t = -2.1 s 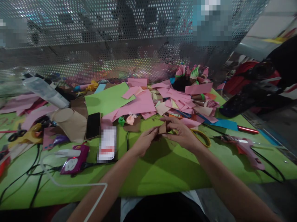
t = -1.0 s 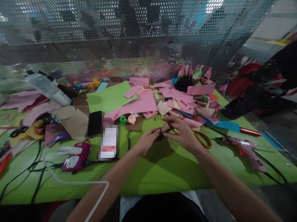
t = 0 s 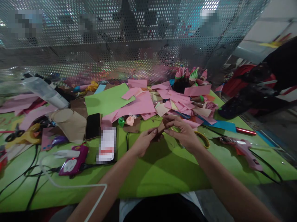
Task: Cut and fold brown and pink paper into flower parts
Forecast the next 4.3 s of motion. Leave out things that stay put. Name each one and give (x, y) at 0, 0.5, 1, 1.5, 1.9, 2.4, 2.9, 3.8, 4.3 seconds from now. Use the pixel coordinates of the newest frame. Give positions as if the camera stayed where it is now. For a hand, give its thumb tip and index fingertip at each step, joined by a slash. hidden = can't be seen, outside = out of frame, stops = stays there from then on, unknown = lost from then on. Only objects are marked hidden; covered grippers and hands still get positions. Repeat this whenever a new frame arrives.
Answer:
small brown paper cone: (161, 128) (160, 131) (160, 130) (159, 130) (160, 130) (161, 129) (160, 129) (163, 141) (163, 141)
left hand: (160, 130)/(163, 130) (159, 129)/(164, 130) (159, 130)/(163, 130) (160, 129)/(163, 131) (160, 129)/(163, 131) (161, 131)/(164, 131) (158, 131)/(161, 129) (158, 135)/(162, 147) unknown
right hand: (164, 130)/(165, 130) (164, 131)/(163, 131) (162, 133)/(162, 134) (161, 133)/(161, 135) (161, 134)/(160, 136) (162, 131)/(160, 132) (163, 131)/(162, 124) (165, 152)/(157, 133) (166, 148)/(160, 134)

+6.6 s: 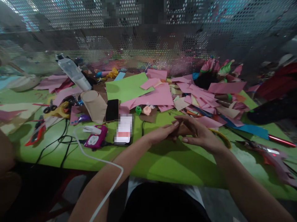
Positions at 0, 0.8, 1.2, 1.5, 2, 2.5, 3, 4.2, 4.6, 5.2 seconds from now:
small brown paper cone: (183, 129) (181, 127) (178, 126) (178, 126) (181, 121) (160, 118) (151, 113) (149, 116) stops
large pink paper sheet: (157, 97) (157, 97) (157, 97) (157, 97) (157, 97) (157, 97) (157, 97) (176, 51) (187, 103) (164, 91)
left hand: (180, 123)/(183, 130) (178, 120)/(178, 129) (176, 118)/(178, 129) (176, 118)/(176, 129) (173, 115)/(173, 127) (201, 163)/(190, 160) (199, 161)/(187, 157) (174, 120)/(169, 111) (164, 108)/(158, 102) (145, 106)/(127, 86)
right hand: (180, 140)/(175, 119) (181, 133)/(180, 116) (181, 128)/(181, 127) (179, 128)/(181, 128) (184, 123)/(183, 123) (167, 117)/(165, 118) (156, 113)/(155, 112) (240, 72)/(233, 70) (231, 107)/(230, 107) (200, 138)/(191, 133)

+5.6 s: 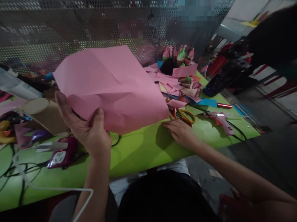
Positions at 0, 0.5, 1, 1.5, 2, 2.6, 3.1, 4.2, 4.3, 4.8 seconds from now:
large pink paper sheet: (111, 89) (107, 91) (107, 96) (105, 97) (106, 97) (104, 93) (186, 162) (152, 142) stops
left hand: (104, 115)/(63, 92) (104, 116)/(64, 92) (103, 118)/(66, 97) (102, 120)/(62, 100) (104, 119)/(67, 99) (109, 115)/(64, 97) (148, 158)/(155, 152) (133, 156)/(123, 140) (133, 156)/(132, 142) (135, 160)/(135, 147)
right hand: (169, 129)/(159, 126) (168, 127)/(161, 126) (165, 125)/(162, 127) (165, 130)/(160, 130) (168, 137)/(160, 130) (187, 164)/(180, 158) (188, 126)/(179, 117) (172, 138)/(171, 125) (173, 140)/(169, 129) (173, 141)/(167, 134)

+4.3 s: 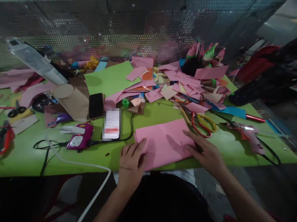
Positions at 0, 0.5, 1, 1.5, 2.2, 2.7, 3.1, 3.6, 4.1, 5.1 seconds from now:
large pink paper sheet: (165, 144) (165, 145) (165, 146) (163, 146) (164, 146) (163, 147) (173, 119) (178, 103) (181, 106) (174, 102)
left hand: (143, 153)/(145, 138) (144, 156)/(146, 145) (148, 159)/(146, 147) (146, 158)/(144, 146) (152, 143)/(148, 138) (154, 139)/(149, 133) (163, 116)/(157, 117) (165, 107)/(162, 103) (165, 108)/(165, 108) (159, 103)/(160, 104)
right hand: (187, 144)/(184, 133) (187, 145)/(180, 137) (187, 146)/(180, 138) (185, 143)/(179, 136) stops

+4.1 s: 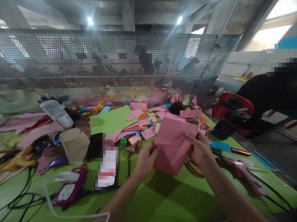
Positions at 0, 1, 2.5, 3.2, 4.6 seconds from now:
large pink paper sheet: (174, 145) (168, 141) (173, 159) (171, 151) (171, 179)
left hand: (161, 147)/(161, 147) (156, 143)/(157, 144) (157, 151)/(154, 156) (149, 138)/(145, 142) outside/(186, 195)
right hand: (184, 133)/(186, 128) (173, 142)/(174, 135) (178, 134)/(178, 135) (187, 135)/(188, 133) (178, 161)/(179, 160)

